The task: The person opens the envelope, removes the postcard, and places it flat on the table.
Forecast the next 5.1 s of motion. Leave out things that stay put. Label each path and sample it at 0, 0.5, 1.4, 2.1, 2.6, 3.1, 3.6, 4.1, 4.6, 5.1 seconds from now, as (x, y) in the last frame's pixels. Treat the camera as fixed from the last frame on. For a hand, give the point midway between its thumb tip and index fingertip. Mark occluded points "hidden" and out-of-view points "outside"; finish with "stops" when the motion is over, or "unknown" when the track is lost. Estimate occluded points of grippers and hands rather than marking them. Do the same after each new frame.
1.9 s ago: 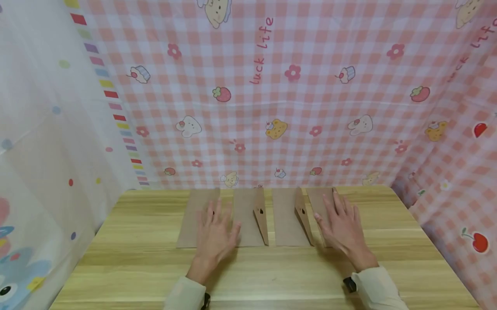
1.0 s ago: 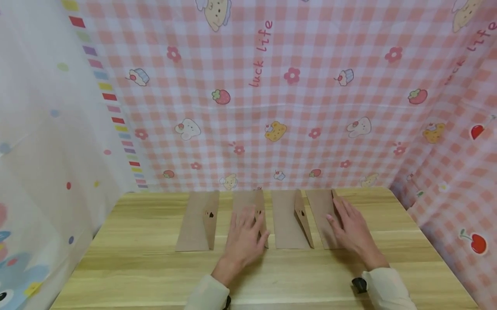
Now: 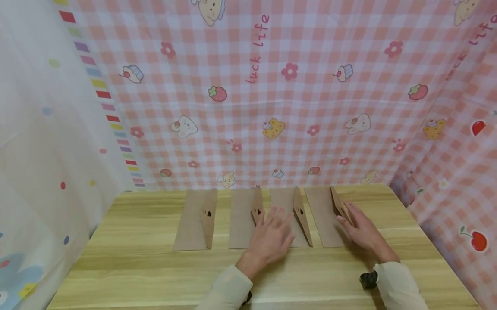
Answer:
left hand: (289, 220) (301, 224) (329, 235) (335, 243) stops
right hand: (335, 207) (336, 211) (336, 214) (336, 214) (337, 213) (338, 212) (345, 211) (351, 209) (352, 211) (346, 212)

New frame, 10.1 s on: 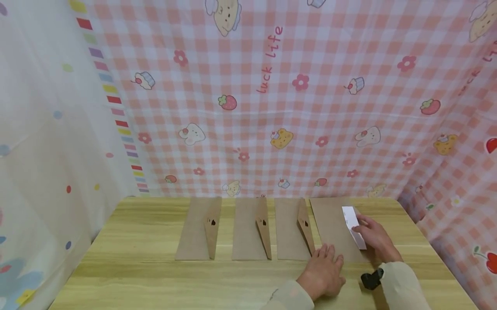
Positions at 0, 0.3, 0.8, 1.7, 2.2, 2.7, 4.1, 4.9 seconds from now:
white postcard with blue print: (353, 226) (352, 225) (352, 225) (353, 226) (354, 226) (356, 225) (363, 226) (368, 225)
right hand: (349, 218) (349, 218) (349, 218) (351, 218) (354, 218) (357, 218) (368, 217) (374, 216)

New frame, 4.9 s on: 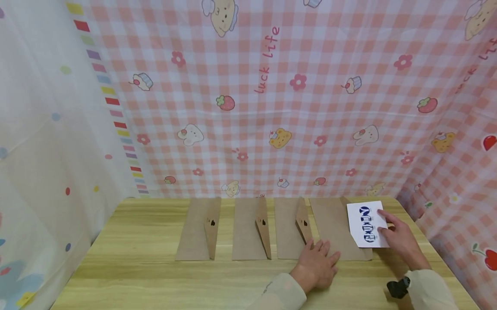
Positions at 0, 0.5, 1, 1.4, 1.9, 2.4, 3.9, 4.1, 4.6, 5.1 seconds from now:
white postcard with blue print: (367, 224) (373, 223) (376, 224) (379, 227) (380, 233) (377, 235) (382, 266) (382, 270) (377, 280) (376, 285)
right hand: (373, 215) (378, 214) (382, 215) (384, 217) (382, 223) (377, 222) (378, 245) (376, 247) (373, 258) (373, 264)

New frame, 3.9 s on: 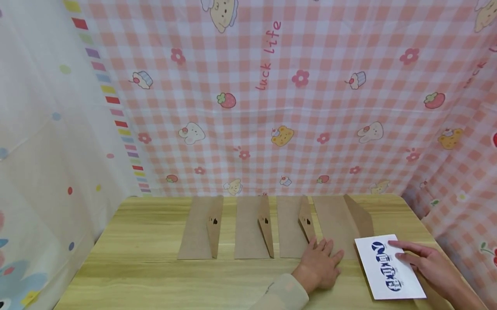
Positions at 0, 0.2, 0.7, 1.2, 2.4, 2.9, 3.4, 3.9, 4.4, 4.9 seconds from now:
white postcard with blue print: (387, 265) (386, 269) (382, 279) (380, 284) (377, 291) (374, 290) (373, 290) stops
right hand: (383, 244) (381, 246) (378, 257) (378, 264) (377, 270) (374, 268) stops

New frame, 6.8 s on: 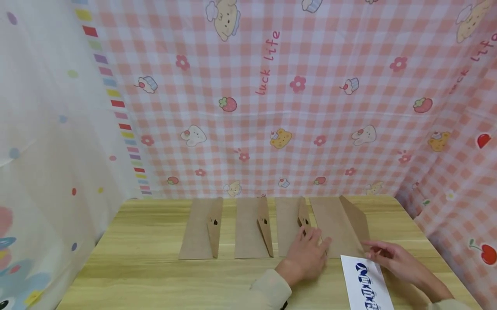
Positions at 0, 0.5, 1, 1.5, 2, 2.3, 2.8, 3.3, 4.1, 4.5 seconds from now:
left hand: (325, 243) (311, 237) (299, 235) (294, 237) (297, 242) stops
right hand: (358, 244) (343, 236) (333, 229) (323, 225) (314, 223) (309, 222) (304, 222) stops

